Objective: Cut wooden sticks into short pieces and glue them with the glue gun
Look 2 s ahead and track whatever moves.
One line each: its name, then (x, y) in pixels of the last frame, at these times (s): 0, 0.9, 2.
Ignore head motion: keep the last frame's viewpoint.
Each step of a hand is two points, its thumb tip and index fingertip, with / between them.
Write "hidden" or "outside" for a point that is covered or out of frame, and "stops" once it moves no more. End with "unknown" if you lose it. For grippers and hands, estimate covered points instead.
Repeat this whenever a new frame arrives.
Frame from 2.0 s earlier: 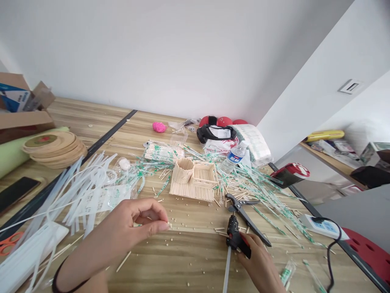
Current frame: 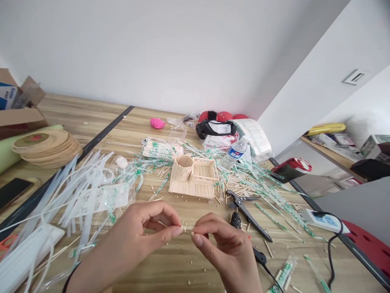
small cluster of glued wooden bits: (184, 229) (191, 230) (196, 230)
left hand: (184, 227)/(180, 232) (191, 230)/(189, 235) (198, 231)/(196, 226)

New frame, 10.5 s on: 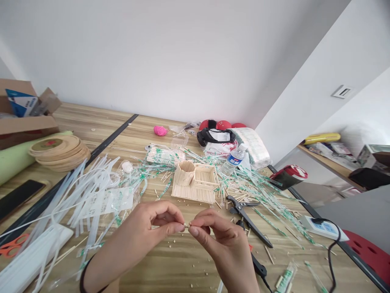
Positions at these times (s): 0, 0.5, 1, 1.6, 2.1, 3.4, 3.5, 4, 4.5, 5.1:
black hot glue gun: (241, 226) (241, 226) (241, 226) (241, 226) (238, 235) (239, 238) stops
small cluster of glued wooden bits: (185, 225) (187, 223) (189, 218) (179, 213) (175, 214) (176, 221) (179, 224) (183, 223) (186, 223) (187, 218)
left hand: (184, 225)/(183, 229) (186, 221)/(186, 226) (189, 216)/(188, 219) (175, 212)/(173, 216) (171, 214)/(170, 213) (175, 219)/(175, 219) (177, 221)/(177, 221) (182, 222)/(182, 225) (185, 225)/(187, 228) (186, 218)/(188, 222)
right hand: (189, 226)/(189, 228) (190, 225)/(190, 227) (193, 222)/(192, 220) (226, 215)/(221, 208) (236, 239)/(235, 230) (178, 227)/(174, 233) (179, 223)/(174, 226) (188, 225)/(187, 225) (189, 224)/(187, 225) (192, 220)/(188, 218)

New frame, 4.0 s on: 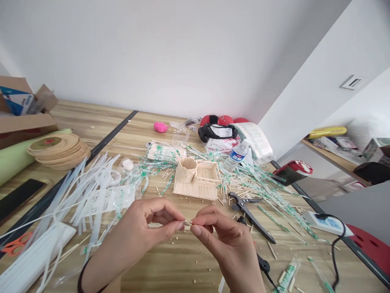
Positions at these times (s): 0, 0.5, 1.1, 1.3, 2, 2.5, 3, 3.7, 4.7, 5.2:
small cluster of glued wooden bits: (186, 223) (188, 224) (190, 218) (187, 211) (190, 221) (205, 215) (263, 211) (224, 210) (204, 260) (201, 260)
left hand: (184, 223)/(185, 226) (187, 225)/(189, 229) (188, 218)/(190, 222) (186, 210)/(186, 207) (190, 217)/(181, 208) (205, 231)/(208, 198) (178, 222)/(192, 213) (227, 226)/(228, 214) (195, 244)/(197, 238) (201, 255)/(199, 245)
right hand: (191, 226)/(190, 226) (192, 224)/(190, 225) (195, 220)/(191, 219) (201, 216)/(196, 208) (195, 223)/(190, 217) (208, 220)/(206, 212) (267, 216)/(268, 213) (226, 213)/(224, 209) (206, 260)/(204, 256) (202, 261)/(199, 257)

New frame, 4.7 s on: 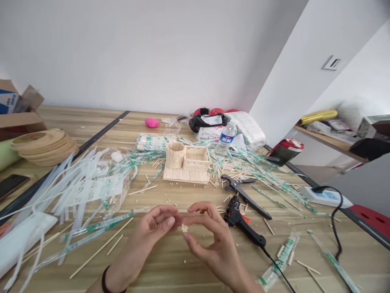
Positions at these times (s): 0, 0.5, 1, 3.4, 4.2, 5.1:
black hot glue gun: (234, 214) (234, 214) (234, 214) hidden (234, 199) (212, 216)
small cluster of glued wooden bits: (185, 228) (182, 228) (183, 233) (165, 206) (172, 212) (172, 215)
left hand: (176, 214)/(179, 209) (181, 223)/(181, 216) (184, 230)/(178, 219) (165, 208)/(157, 199) (172, 212)/(166, 204) (173, 216)/(166, 205)
right hand: (188, 229)/(184, 223) (185, 232)/(180, 225) (195, 226)/(195, 198) unknown

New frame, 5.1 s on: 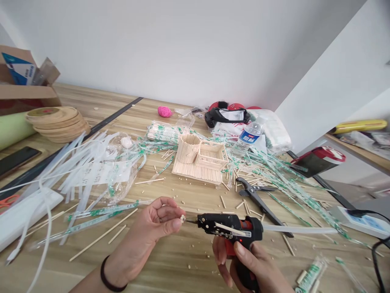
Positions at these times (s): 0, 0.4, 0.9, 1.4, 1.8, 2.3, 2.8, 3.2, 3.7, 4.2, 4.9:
left hand: (184, 220)/(177, 205) (186, 219)/(178, 205) (184, 219)/(176, 206) (185, 219)/(177, 205) (184, 218)/(177, 205) (184, 220)/(177, 208) (185, 216)/(177, 206) (185, 219)/(177, 207) (185, 217)/(177, 207) (185, 219)/(177, 207) (180, 212)/(172, 202)
right hand: (232, 242)/(220, 261) (231, 241)/(223, 260) (231, 242)/(226, 264) (231, 239)/(228, 264) (229, 242)/(227, 266) (231, 242)/(228, 266) (232, 241)/(229, 265) (230, 240)/(227, 265) (229, 240)/(228, 264) (228, 241)/(227, 266) (235, 239)/(230, 263)

